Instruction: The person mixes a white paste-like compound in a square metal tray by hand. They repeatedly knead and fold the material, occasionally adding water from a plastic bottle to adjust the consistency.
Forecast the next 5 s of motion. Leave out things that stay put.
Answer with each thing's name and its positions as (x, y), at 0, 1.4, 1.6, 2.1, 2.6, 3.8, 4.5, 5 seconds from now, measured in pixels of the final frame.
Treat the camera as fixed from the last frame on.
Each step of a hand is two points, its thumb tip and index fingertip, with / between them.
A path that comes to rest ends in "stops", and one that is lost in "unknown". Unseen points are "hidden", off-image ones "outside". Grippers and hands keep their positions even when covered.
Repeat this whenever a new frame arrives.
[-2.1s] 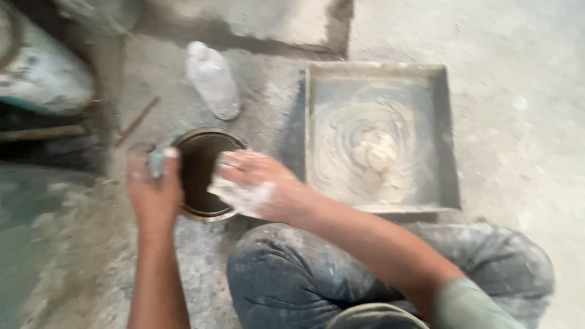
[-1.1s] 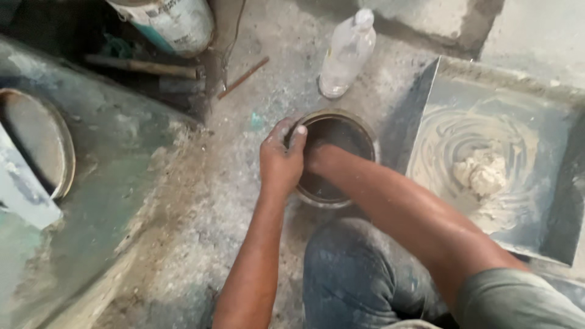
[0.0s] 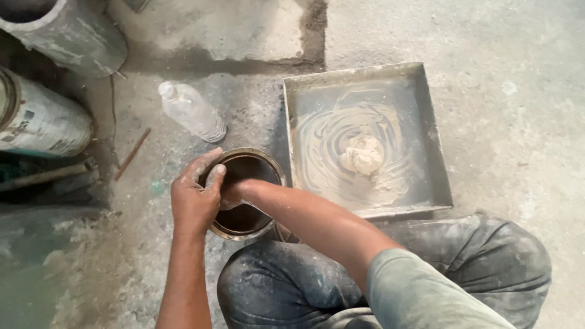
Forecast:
open paint can with teal label: (243, 194) (239, 195) (233, 198) (235, 196) (236, 191) (239, 183) stops
large lump of grey putty: hidden hidden (250, 184) (242, 207) (246, 173) (321, 150) (398, 143) (346, 149)
left hand: (221, 168)/(218, 152) (216, 165)/(211, 154) (203, 162)/(210, 156) (181, 162)/(208, 156) (174, 158)/(204, 152) (172, 156)/(199, 153) (184, 146)/(202, 148) (182, 150)/(198, 154)
right hand: (211, 207)/(198, 196) (254, 197)/(248, 194) (250, 193)/(246, 186) (252, 140)/(235, 156) (277, 137)/(252, 147) (376, 120)/(331, 117) (409, 125)/(396, 119) (346, 131)/(355, 149)

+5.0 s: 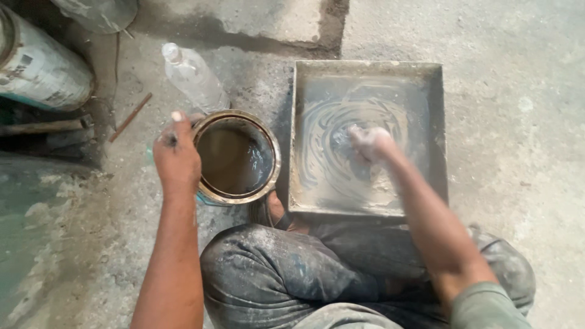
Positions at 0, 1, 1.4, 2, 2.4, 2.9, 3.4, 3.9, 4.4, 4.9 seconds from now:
open paint can with teal label: (233, 159) (231, 169) (236, 165) (237, 159) (240, 169) (243, 151) (222, 165) (162, 160) (156, 161) (156, 161)
large lump of grey putty: (349, 141) (356, 148) (356, 148) (356, 148) (356, 148) (356, 148) (356, 148) (356, 148) (356, 149) (367, 131)
small lump of grey putty: hidden hidden hidden (238, 147) (242, 161) (236, 158) (307, 145) (408, 129) hidden hidden
left hand: (179, 118)/(196, 125) (204, 142)/(197, 131) (212, 133)/(206, 122) (179, 114)/(207, 116) (179, 126)/(209, 129) (180, 112)/(206, 115) (193, 144)/(186, 135) (131, 148)/(120, 138) (198, 142)/(180, 113) (310, 133)/(297, 120)
right hand: (351, 122)/(358, 143) (233, 187)/(228, 177) (233, 186)/(225, 175) (231, 170)/(225, 147) (229, 181)/(230, 155) (229, 164)/(225, 148) (303, 152)/(302, 129) (397, 140)/(400, 115) (367, 177)/(355, 156) (377, 146)/(383, 122)

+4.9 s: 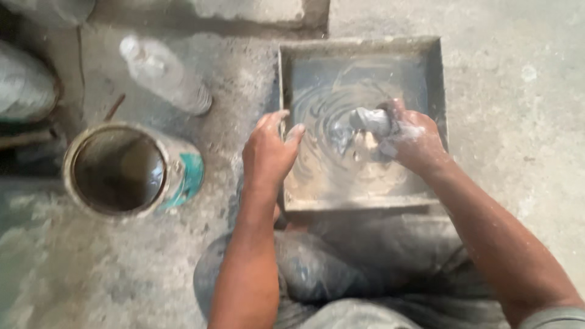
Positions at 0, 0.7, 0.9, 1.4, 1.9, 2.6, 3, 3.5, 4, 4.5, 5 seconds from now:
lump of off-white paste: (367, 139) (367, 125) (367, 129) (356, 143) (371, 131) (380, 134) (362, 135) (354, 138) (340, 111) (354, 135) (361, 136)
left hand: (298, 133)/(283, 119) (279, 144)/(276, 137) (283, 149)/(277, 142) (294, 130)/(280, 117) (326, 153)/(312, 129) (309, 139)/(297, 122) (310, 129)/(299, 113) (314, 123)/(301, 107) (318, 125)/(306, 107) (315, 128)/(302, 111) (304, 120)/(289, 100)
right hand: (371, 140)/(376, 112) (393, 170)/(359, 173) (378, 147)/(373, 134) (308, 155)/(298, 134) (330, 148)/(327, 117) (375, 167)/(365, 149) (317, 150)/(313, 138) (374, 157)/(388, 138) (326, 121)/(335, 99) (393, 138)/(385, 136) (317, 114)/(334, 110)

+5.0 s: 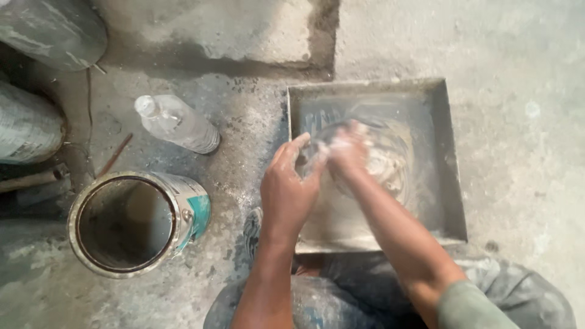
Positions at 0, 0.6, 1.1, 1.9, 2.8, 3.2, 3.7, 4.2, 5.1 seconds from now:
lump of off-white paste: (370, 162) (372, 170) (367, 162) (365, 121) (374, 153) (356, 144) (377, 168) (350, 145) (351, 136)
left hand: (320, 161)/(304, 139) (325, 171)/(311, 151) (323, 160)/(308, 139) (323, 165)/(312, 148) (293, 183)/(281, 155) (289, 174)/(284, 162) (288, 172)/(287, 164) (291, 166)/(289, 162) (291, 167)/(288, 163)
right hand: (326, 140)/(343, 135) (395, 170)/(386, 169) (324, 186)/(317, 174) (347, 129)/(353, 123) (375, 165)/(380, 152) (315, 145)/(329, 129) (395, 204)/(391, 200) (337, 160)/(333, 157) (330, 154)/(329, 123)

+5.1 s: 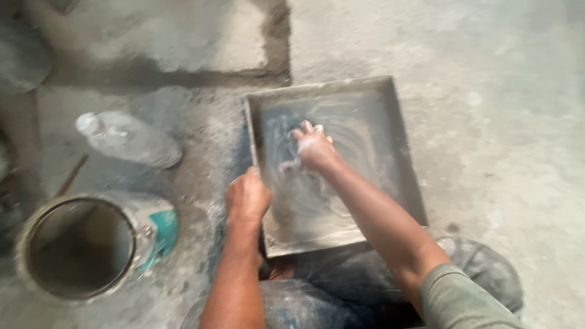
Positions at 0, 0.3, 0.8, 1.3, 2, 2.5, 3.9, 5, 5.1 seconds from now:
lump of off-white paste: (313, 144) (340, 181) (336, 159) (325, 155) (324, 160) (325, 154) (332, 177) (344, 181) (330, 173)
right hand: (293, 164)/(290, 134) (335, 212)/(321, 203) (340, 170)/(339, 163) (284, 161)/(283, 150) (332, 167)/(325, 162) (266, 152)/(262, 143) (330, 189)/(332, 181) (346, 186)/(345, 165) (321, 183)/(310, 168)

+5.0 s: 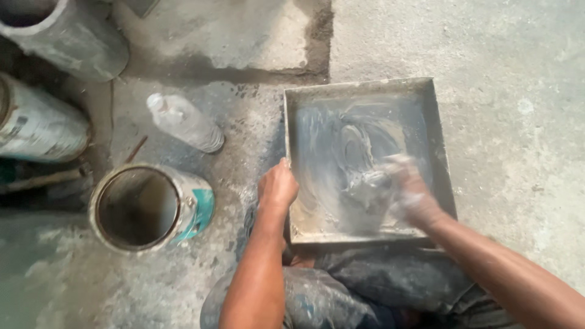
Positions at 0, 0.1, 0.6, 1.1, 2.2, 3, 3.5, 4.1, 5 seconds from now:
lump of off-white paste: (375, 181) (362, 173) (377, 151) (365, 175) (349, 153) (353, 164) (347, 150) (362, 165) (370, 162)
right hand: (376, 186)/(378, 166) (352, 182)/(343, 167) (352, 156)/(357, 140) (355, 173)/(358, 176) (353, 161)/(358, 159) (331, 218)/(314, 205) (316, 168)/(310, 149) (338, 207)/(343, 199) (314, 181)/(314, 179)

